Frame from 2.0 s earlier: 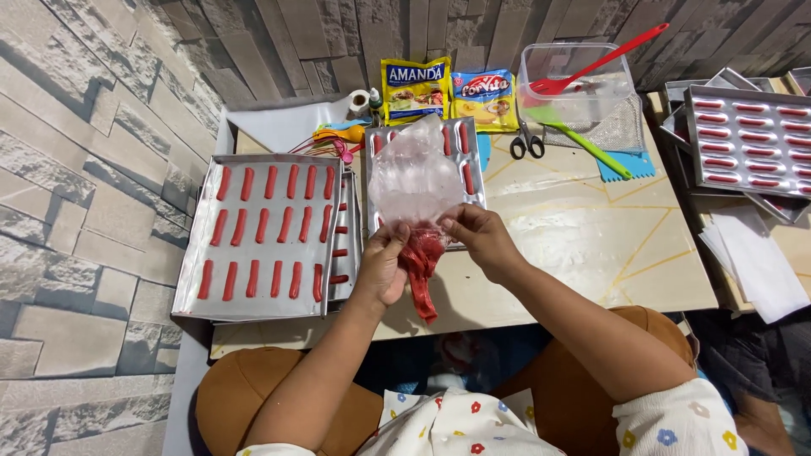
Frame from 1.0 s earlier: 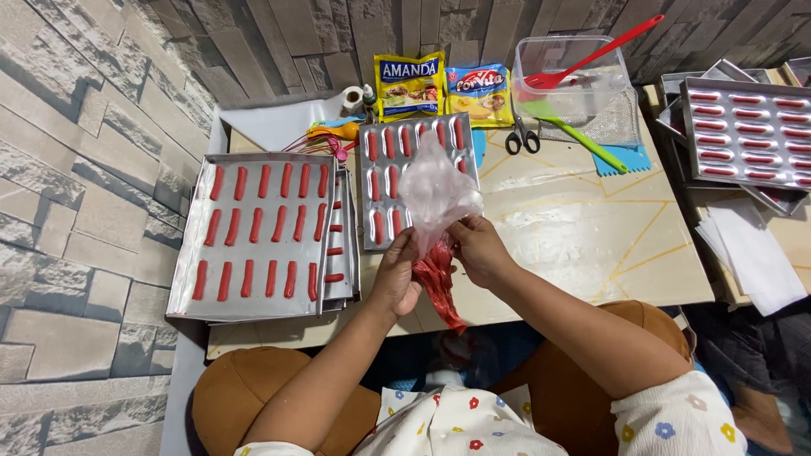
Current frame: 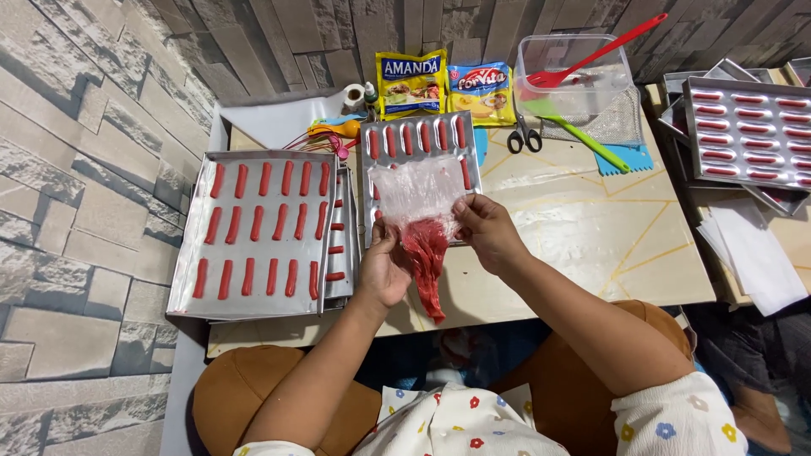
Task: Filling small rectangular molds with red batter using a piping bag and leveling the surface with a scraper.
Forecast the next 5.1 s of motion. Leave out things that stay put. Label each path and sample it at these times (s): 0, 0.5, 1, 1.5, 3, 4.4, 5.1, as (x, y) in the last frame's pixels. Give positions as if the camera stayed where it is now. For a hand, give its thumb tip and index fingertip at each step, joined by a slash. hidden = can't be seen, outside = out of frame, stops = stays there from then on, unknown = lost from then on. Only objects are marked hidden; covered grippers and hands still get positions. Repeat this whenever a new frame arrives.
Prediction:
clear piping bag with red batter: (423, 236) (406, 228) (404, 227) (423, 227) (432, 233) (437, 233) (430, 231)
left hand: (392, 229)/(386, 217) (383, 221)/(376, 218) (365, 213)/(367, 211) (399, 231)/(398, 213) (408, 230)/(418, 228) (395, 233)/(399, 242) (464, 278)/(444, 258)
right hand: (456, 204)/(455, 209) (430, 230)/(431, 233) (435, 233)/(436, 235) (451, 211)/(451, 215) (446, 222)/(438, 229) (451, 212)/(449, 208) (467, 204)/(464, 209)

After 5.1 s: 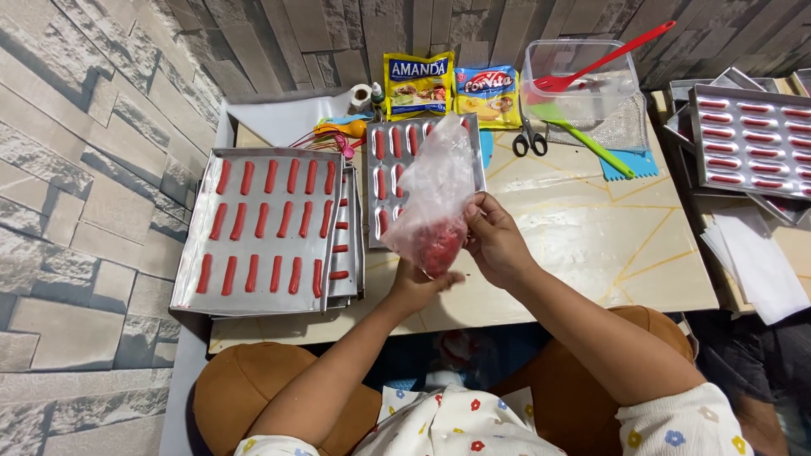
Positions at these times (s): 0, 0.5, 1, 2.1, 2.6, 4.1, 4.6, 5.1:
clear piping bag with red batter: (433, 232) (433, 249) (416, 264) (424, 241) (438, 240) (434, 244) (420, 233) (427, 240)
left hand: (466, 279)/(447, 259) (470, 281)/(462, 245) (454, 279)/(451, 245) (450, 284)/(428, 243) (454, 282)/(438, 242) (461, 296)/(440, 255) (448, 263)/(421, 235) (448, 277)/(427, 232)
right hand: (471, 205)/(468, 210) (442, 223)/(446, 230) (421, 255)/(430, 256) (464, 196)/(463, 191) (451, 215)/(444, 221) (461, 198)/(444, 221) (460, 200)/(477, 189) (443, 218)/(437, 230)

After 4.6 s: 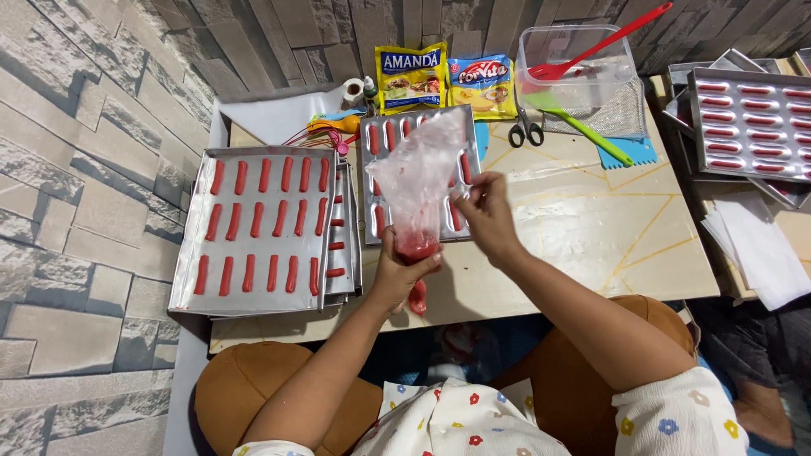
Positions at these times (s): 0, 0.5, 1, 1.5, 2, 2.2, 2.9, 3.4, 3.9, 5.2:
clear piping bag with red batter: (416, 228) (423, 235) (421, 245) (413, 250) (420, 233) (428, 231) (435, 250) (434, 259) (428, 266) (485, 233)
left hand: (444, 258)/(417, 230) (445, 272)/(422, 227) (461, 288)/(434, 242) (456, 293)/(430, 247) (456, 268)/(418, 227) (448, 265)/(413, 224) (457, 293)/(446, 256) (448, 287)/(446, 265) (450, 297)/(446, 284) (454, 270)/(448, 260)
right hand: (454, 194)/(473, 183) (438, 212)/(432, 225) (428, 229)/(430, 238) (417, 243)/(423, 245) (450, 197)/(448, 213) (413, 240)/(428, 231) (435, 213)/(429, 225) (437, 214)/(425, 231) (420, 233)/(425, 254) (529, 150)/(505, 182)

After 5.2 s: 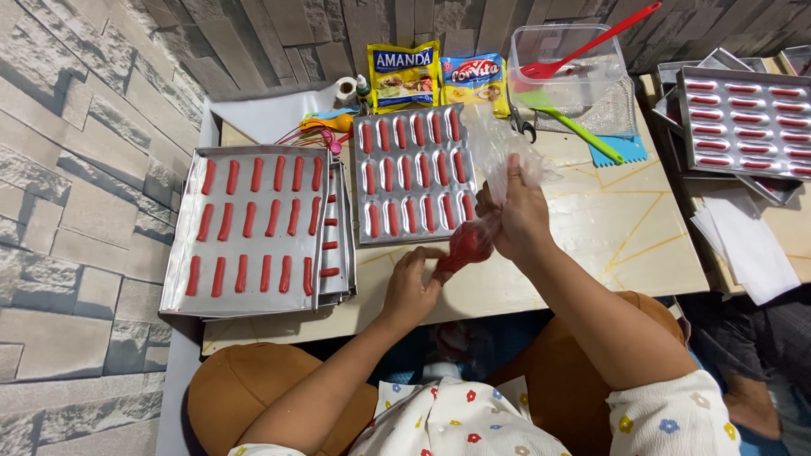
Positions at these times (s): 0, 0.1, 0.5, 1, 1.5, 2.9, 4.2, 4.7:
clear piping bag with red batter: (479, 231) (487, 223) (421, 246) (393, 234) (431, 230) (444, 231) (449, 227) (435, 221)
left hand: (448, 268)/(443, 258) (448, 267)/(439, 251) (431, 245)/(435, 236) (417, 259)/(391, 216) (421, 263)/(430, 255) (432, 281)/(434, 296) (439, 286)/(434, 305) (433, 271)/(429, 290)
right hand: (522, 147)/(499, 180) (526, 143)/(506, 179) (405, 331)/(412, 326) (425, 240)/(427, 198) (447, 203)/(440, 205) (414, 235)/(427, 227) (421, 218)/(433, 228) (405, 256)/(415, 236)

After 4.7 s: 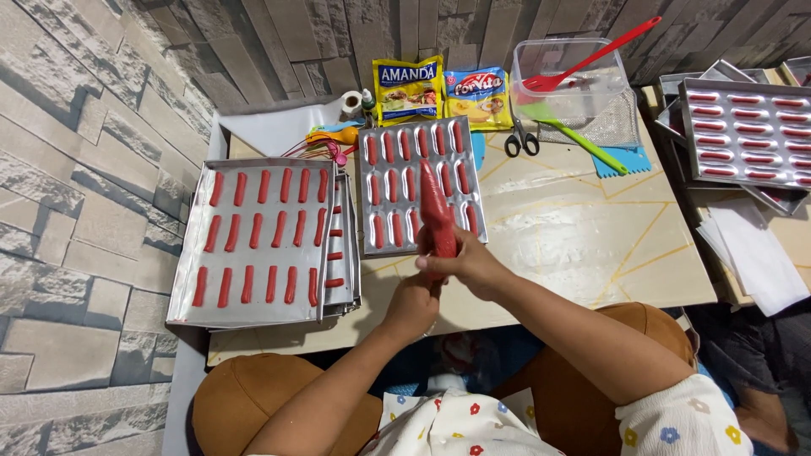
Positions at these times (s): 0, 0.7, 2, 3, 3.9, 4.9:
clear piping bag with red batter: (440, 231) (444, 229) (458, 228) (445, 222) (427, 272) (431, 273)
left hand: (438, 280)/(433, 300) (439, 274)/(450, 296) (441, 279)/(446, 290) (422, 264)/(430, 268) (425, 257)/(421, 283) (399, 240)/(408, 280)
right hand: (410, 265)/(420, 246) (421, 242)/(429, 251) (426, 235)/(443, 241) (428, 245)/(425, 245) (427, 265)/(431, 263) (438, 264)/(426, 273)

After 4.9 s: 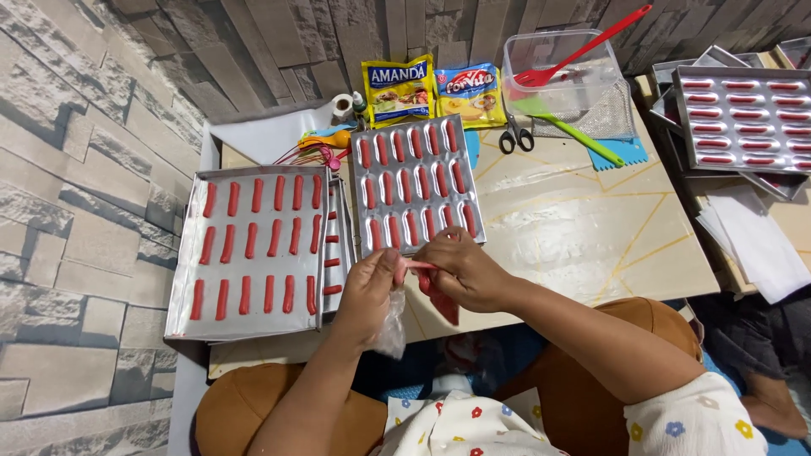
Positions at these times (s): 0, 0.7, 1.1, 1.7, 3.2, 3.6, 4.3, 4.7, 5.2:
clear piping bag with red batter: (428, 279) (403, 268) (409, 261) (455, 227) (370, 254) (369, 258) (383, 242) (376, 258) (388, 264)
left hand: (394, 247)/(404, 288) (388, 249)/(404, 278) (431, 280)/(432, 280) (455, 283)/(445, 278) (376, 234)/(346, 231) (391, 243)/(358, 236) (391, 241)/(354, 223) (374, 237)/(363, 231) (388, 243)/(385, 242)
right hand: (435, 269)/(424, 279) (420, 262)/(407, 247) (435, 242)/(389, 265) (460, 219)/(433, 241) (412, 270)/(402, 250) (401, 278)/(403, 285) (414, 271)/(416, 256) (417, 279)/(410, 277) (396, 291)/(410, 306)

